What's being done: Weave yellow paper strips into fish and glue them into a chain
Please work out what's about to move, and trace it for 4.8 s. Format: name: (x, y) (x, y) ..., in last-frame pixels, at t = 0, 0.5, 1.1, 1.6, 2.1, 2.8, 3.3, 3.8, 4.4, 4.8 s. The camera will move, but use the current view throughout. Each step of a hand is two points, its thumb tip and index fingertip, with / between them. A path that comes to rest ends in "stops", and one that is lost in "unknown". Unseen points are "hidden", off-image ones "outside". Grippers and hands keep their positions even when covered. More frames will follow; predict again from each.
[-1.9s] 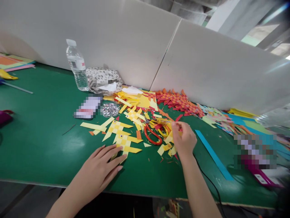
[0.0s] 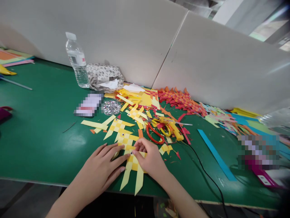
yellow hot glue gun: (170, 124) (170, 124) (170, 124) (170, 124) (170, 124) (170, 124) (170, 124) (171, 125) (173, 124) (159, 122)
chain of woven yellow paper fish: (122, 132) (122, 132) (122, 132) (122, 132) (121, 132) (121, 124) (115, 115) (114, 116) (116, 113) (118, 115)
woven yellow paper fish: (137, 162) (137, 161) (135, 162) (134, 162) (133, 157) (132, 151) (124, 129) (123, 130) (124, 126) (127, 128)
left hand: (123, 167)/(132, 154) (124, 166)/(132, 152) (124, 166)/(132, 153) (124, 166)/(132, 154) (109, 132)/(108, 130) (114, 121)/(110, 117) (114, 130)/(117, 126) (123, 158)/(128, 144) (126, 143)/(119, 131) (125, 145)/(124, 133)
right hand: (135, 151)/(135, 148) (137, 151)/(136, 150) (136, 158)/(130, 158) (136, 159)/(130, 158) (134, 160)/(130, 159) (134, 161)/(132, 160) (152, 133)/(153, 132) (173, 130)/(178, 125) (173, 128)/(179, 122) (161, 131)/(164, 122)

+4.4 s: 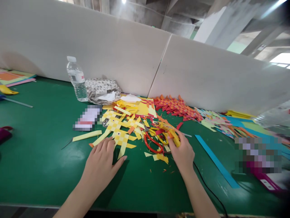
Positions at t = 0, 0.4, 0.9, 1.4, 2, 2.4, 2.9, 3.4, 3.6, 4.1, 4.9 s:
yellow hot glue gun: (169, 132) (155, 132) (147, 137) (147, 137) (147, 137) (150, 134) (165, 133) stops
woven yellow paper fish: (133, 122) (133, 122) (133, 122) (133, 122) (133, 122) (133, 122) (133, 122) (134, 122) (136, 108) (136, 152) (136, 156)
left hand: (124, 155)/(117, 144) (124, 157)/(123, 144) (124, 161)/(130, 153) (124, 161)/(129, 153) (123, 160)/(129, 153) (124, 161)/(129, 152) (123, 161)/(129, 152) (123, 160)/(130, 151) (124, 160)/(130, 151) (123, 161)/(129, 152) (114, 162)/(130, 150)
right hand: (170, 136)/(175, 130) (158, 140)/(161, 131) (152, 147)/(151, 136) (152, 146)/(151, 136) (154, 145)/(152, 137) (157, 144)/(157, 134) (149, 121)/(147, 121) (138, 120)/(137, 114) (140, 107)/(138, 100) (144, 149)/(146, 144) (141, 157)/(144, 156)

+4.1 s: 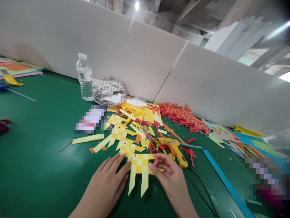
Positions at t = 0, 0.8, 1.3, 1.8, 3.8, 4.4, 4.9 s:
chain of woven yellow paper fish: (119, 131) (119, 131) (119, 131) (119, 131) hidden (123, 133) (118, 126)
woven yellow paper fish: (140, 164) (139, 169) (138, 169) (134, 167) (137, 166) (138, 166) (137, 162)
left hand: (124, 173)/(131, 163) (114, 174)/(133, 160) (114, 175)/(131, 161) (118, 173)/(130, 158) unknown
right hand: (150, 163)/(152, 156) (145, 171)/(148, 170) (143, 171)/(137, 165) (139, 171)/(131, 165) (139, 174)/(133, 172) (142, 170)/(138, 168) (142, 153)/(147, 138)

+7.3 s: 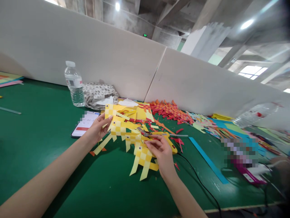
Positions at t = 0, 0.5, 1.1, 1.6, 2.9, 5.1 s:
chain of woven yellow paper fish: (119, 127) (118, 127) (118, 128) (118, 128) (121, 127) (95, 166)
woven yellow paper fish: (133, 139) (128, 141) (128, 142) (130, 142) (136, 139) (117, 168)
woven yellow paper fish: (144, 154) (139, 153) (139, 156) (141, 157) (151, 153) (137, 170)
right hand: (148, 142)/(152, 137) (171, 140)/(177, 141) (137, 146)/(140, 133) (141, 146)/(141, 134) (161, 142)/(164, 135) (147, 189)/(134, 182)

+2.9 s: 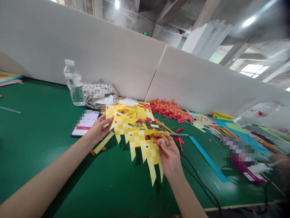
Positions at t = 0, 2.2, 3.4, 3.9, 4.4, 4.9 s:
yellow hot glue gun: (163, 136) (163, 136) (166, 136) (170, 133) (158, 142) (158, 145)
chain of woven yellow paper fish: (121, 126) (96, 165) stops
woven yellow paper fish: (136, 139) (118, 167) (118, 163) stops
woven yellow paper fish: (152, 152) (139, 169) (138, 161) stops
right hand: (161, 141)/(165, 134) (147, 188)/(134, 181) (166, 141)/(169, 135) (168, 140)/(174, 133) (162, 150)/(163, 137) (162, 151)/(161, 139)

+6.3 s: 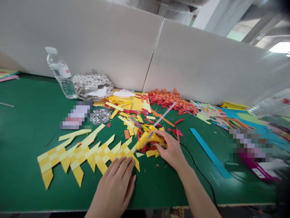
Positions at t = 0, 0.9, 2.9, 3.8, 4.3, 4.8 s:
yellow hot glue gun: (149, 137) (149, 137) (160, 129) hidden hidden (148, 116)
yellow string tassel: hidden hidden (125, 101) (115, 99) (115, 98) (112, 96)
left hand: (134, 175)/(138, 162) (134, 175)/(138, 162) (118, 105)/(122, 104) (110, 96)/(110, 96) (111, 99)/(109, 101) (111, 92)/(111, 95)
right hand: (155, 142)/(153, 131) (155, 142)/(154, 131) (164, 133)/(169, 126) unknown

